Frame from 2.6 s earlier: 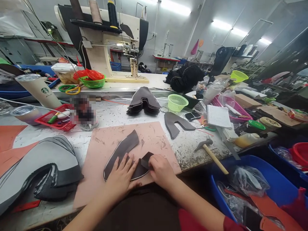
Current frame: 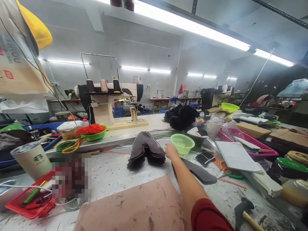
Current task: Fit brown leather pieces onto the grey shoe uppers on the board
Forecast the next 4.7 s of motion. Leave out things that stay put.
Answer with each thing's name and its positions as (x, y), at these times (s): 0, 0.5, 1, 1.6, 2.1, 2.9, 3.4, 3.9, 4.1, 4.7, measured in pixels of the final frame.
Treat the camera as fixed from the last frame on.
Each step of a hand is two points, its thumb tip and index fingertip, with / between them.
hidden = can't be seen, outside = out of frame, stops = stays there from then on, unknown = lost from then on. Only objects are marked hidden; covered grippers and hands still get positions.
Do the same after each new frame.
brown leather piece: (195, 169) (184, 172) (185, 172) (186, 174) (175, 199) outside outside outside outside outside
right hand: (166, 148)/(165, 145) (192, 168)/(193, 168) (194, 169)/(197, 168) (195, 170)/(198, 171) (177, 212)/(162, 194) outside outside outside outside outside

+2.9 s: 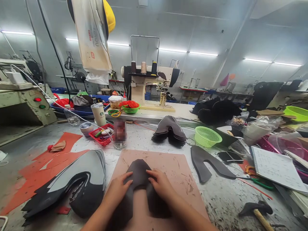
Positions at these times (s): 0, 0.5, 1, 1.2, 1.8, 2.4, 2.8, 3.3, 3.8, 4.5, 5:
brown leather piece: (140, 175) (140, 175) (150, 179) (155, 185) (153, 181) (138, 183) (132, 180) (135, 179) (141, 165) (170, 126) (170, 126)
brown leather piece: (205, 157) (205, 157) (205, 157) (205, 157) (205, 157) (205, 157) (205, 157) (205, 157) (205, 157) (197, 155) (201, 158)
grey shoe upper: (84, 167) (84, 167) (84, 167) (84, 167) (84, 167) (84, 167) (84, 167) (84, 167) (85, 167) (86, 166) (134, 168)
left hand: (130, 180)/(133, 172) (131, 181)/(133, 173) (145, 170)/(148, 165) (148, 174)/(148, 165) (149, 181)/(148, 165) (141, 194)/(144, 170) outside/(139, 214) (104, 202)/(112, 193) unknown
right hand: (150, 179)/(144, 172) (150, 179)/(145, 171) (156, 187)/(153, 182) (167, 203)/(165, 201) (169, 218)/(154, 207) (141, 170)/(138, 161) (134, 177)/(134, 165) (138, 179)/(141, 162) (159, 166)/(153, 165) (198, 146)/(197, 144) (209, 158)/(208, 155)

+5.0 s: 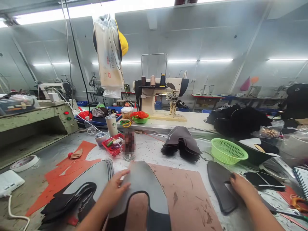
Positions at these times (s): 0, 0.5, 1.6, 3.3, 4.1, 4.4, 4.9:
brown leather piece: (221, 178) (221, 179) (202, 189) (164, 214) (150, 196) (148, 193) (148, 193)
grey shoe upper: (141, 182) (152, 192) (152, 193) (149, 191) hidden hidden hidden
left hand: (131, 182)/(130, 172) (151, 220)/(151, 197) (150, 225)/(150, 196) (144, 229)/(152, 175) (139, 196)/(143, 187) stops
right hand: (232, 177)/(231, 174) (233, 177)/(231, 171) (211, 198)/(207, 198) (183, 220)/(197, 230) (161, 196)/(157, 187) (159, 193)/(155, 185) (159, 195)/(155, 186)

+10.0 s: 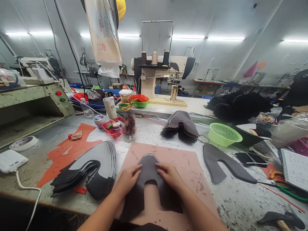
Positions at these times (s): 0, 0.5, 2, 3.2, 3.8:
brown leather piece: (149, 169) (150, 168) (166, 175) (149, 165) (145, 168)
left hand: (139, 171)/(143, 166) (140, 168)/(143, 164) (165, 174)/(158, 155) (143, 201)/(151, 184) (139, 225)/(151, 202)
right hand: (159, 170)/(154, 164) (159, 168)/(154, 162) (180, 200)/(177, 199) (155, 181)/(154, 167) (147, 177)/(146, 171)

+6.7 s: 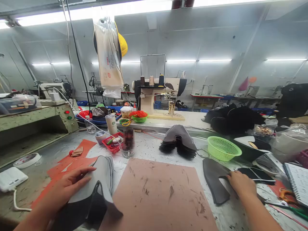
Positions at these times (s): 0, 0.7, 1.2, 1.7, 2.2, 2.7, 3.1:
brown leather piece: (216, 172) (186, 182) (160, 202) (158, 186) (158, 186) (170, 198) (174, 199)
grey shoe upper: (94, 180) (158, 190) (159, 177) hidden hidden hidden hidden
left hand: (93, 175)/(93, 169) (147, 211)/(152, 190) (152, 202)/(150, 187) (148, 186)/(151, 182) (148, 187)/(152, 182) (164, 184)/(166, 179) (169, 188)/(167, 176)
right hand: (228, 174)/(228, 176) (195, 201)/(183, 191) (178, 208)/(169, 198) (170, 191)/(163, 182) (171, 192)/(163, 184) (173, 199)/(167, 189) outside

